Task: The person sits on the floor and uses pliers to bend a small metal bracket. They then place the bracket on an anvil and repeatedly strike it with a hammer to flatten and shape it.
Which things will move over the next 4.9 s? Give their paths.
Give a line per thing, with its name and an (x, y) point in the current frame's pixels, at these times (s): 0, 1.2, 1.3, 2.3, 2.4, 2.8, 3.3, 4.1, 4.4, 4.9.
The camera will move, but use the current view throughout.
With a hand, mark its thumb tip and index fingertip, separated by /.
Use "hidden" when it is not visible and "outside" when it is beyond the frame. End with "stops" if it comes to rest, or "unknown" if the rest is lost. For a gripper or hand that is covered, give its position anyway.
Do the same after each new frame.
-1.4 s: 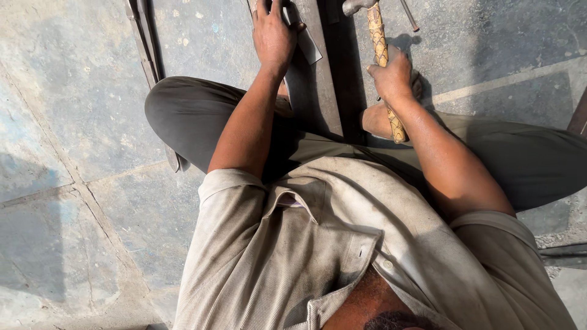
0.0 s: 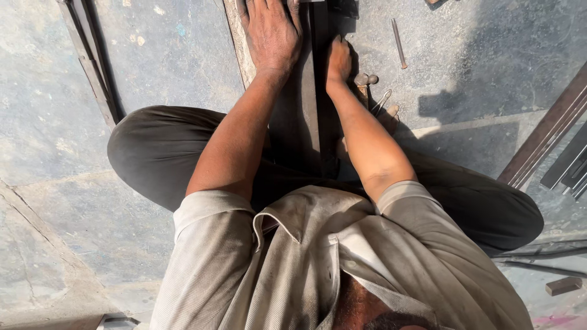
ball-peen hammer with yellow patterned handle: (363, 92) hidden hidden (359, 108) (360, 113) (316, 102) (323, 106) (330, 97) (337, 83) (330, 84)
small flat metal bracket with hole: hidden (341, 36) (346, 46) (282, 83) (280, 85) (280, 83) (281, 83) (285, 76) stops
right hand: (333, 24)/(336, 27) (328, 46)/(331, 45) (329, 63)/(338, 58) (342, 119)/(353, 122) (342, 114)/(353, 115) (314, 127)/(325, 95) (321, 131)/(335, 105) (329, 122)/(336, 102) (330, 108)/(342, 84) (328, 104)/(337, 80)

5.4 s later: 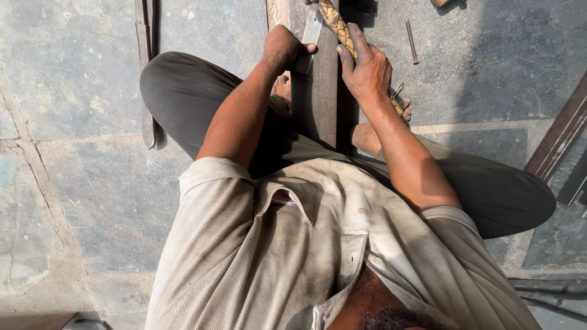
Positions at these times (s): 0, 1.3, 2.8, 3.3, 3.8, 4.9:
ball-peen hammer with yellow patterned handle: (345, 37) (359, 64) (383, 59) (381, 66) (380, 58) (385, 55)
small flat metal bracket with hole: (310, 39) (318, 44) (326, 30) (329, 26) (337, 31) (326, 50)
left hand: (319, 47)/(292, 49) (310, 13)/(303, 32) (300, 9)/(297, 4) (311, 17)/(291, 27) (317, 21)/(277, 4) (334, 40)/(295, 3)
right hand: (339, 48)/(351, 21) (358, 79)/(375, 75) (377, 75)/(388, 80) (380, 75)/(392, 73) (376, 74)/(387, 76) (382, 81)/(393, 72)

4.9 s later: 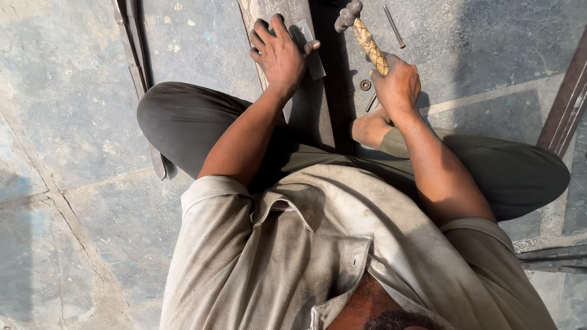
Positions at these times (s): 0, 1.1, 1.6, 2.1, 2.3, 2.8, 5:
ball-peen hammer with yellow patterned handle: (370, 46) (354, 48) (347, 60) (348, 57) (346, 55) (363, 87) (349, 57)
small flat metal bracket with hole: (310, 53) (299, 46) (296, 46) (297, 46) (298, 45) (273, 15) hidden
left hand: (316, 42)/(270, 16) (293, 47)/(265, 40) (291, 48)/(264, 40) (290, 48)/(263, 40) (293, 47)/(265, 40) (268, 10)/outside (268, 46)/(267, 46)
right hand: (371, 72)/(381, 61) (353, 68)/(363, 63) (353, 72)/(359, 66) (351, 74)/(359, 72) (349, 74)/(359, 71) (346, 92)/(353, 95) (340, 64)/(356, 39)

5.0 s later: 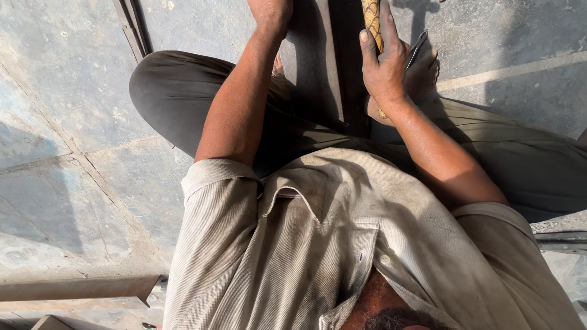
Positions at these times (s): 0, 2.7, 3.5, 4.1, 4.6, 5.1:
ball-peen hammer with yellow patterned handle: (373, 26) (403, 15) (394, 16) (370, 17) outside (364, 8)
left hand: outside/(278, 0) outside outside outside outside unknown
right hand: (362, 36)/(384, 2) (377, 27)/(385, 16) (361, 39)/(367, 36) (356, 39)/(361, 37) (362, 20)/outside (367, 30)/outside

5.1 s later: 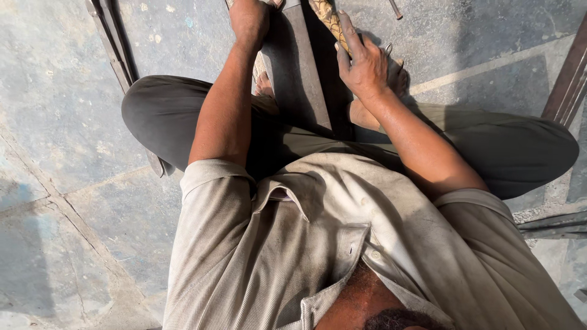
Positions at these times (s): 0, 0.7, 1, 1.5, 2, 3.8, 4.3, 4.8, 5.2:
ball-peen hammer with yellow patterned handle: (332, 23) (326, 9) (329, 8) (361, 52) (361, 52) (376, 47) (371, 56) (371, 50) (359, 29)
small flat metal bracket: outside outside outside outside (288, 14) hidden hidden hidden hidden
right hand: (337, 43)/(341, 4) (332, 36)/outside (335, 35)/outside (352, 58)/(362, 47) (349, 57)/(359, 48) (380, 51)/(376, 43) (369, 55)/(371, 50) (366, 62)/(371, 50) (350, 46)/(362, 12)

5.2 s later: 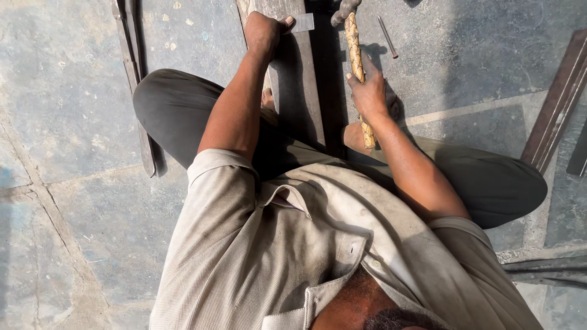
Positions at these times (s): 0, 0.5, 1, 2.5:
small flat metal bracket: (300, 23) (299, 24) (295, 32) (294, 33)
left hand: (295, 16)/(273, 27) (293, 18)/(276, 34) (280, 18)/(271, 28) (277, 22)/(267, 25)
right hand: (347, 73)/(360, 46) (342, 66)/(353, 49) (334, 70)/(345, 68) (342, 76)/(348, 74)

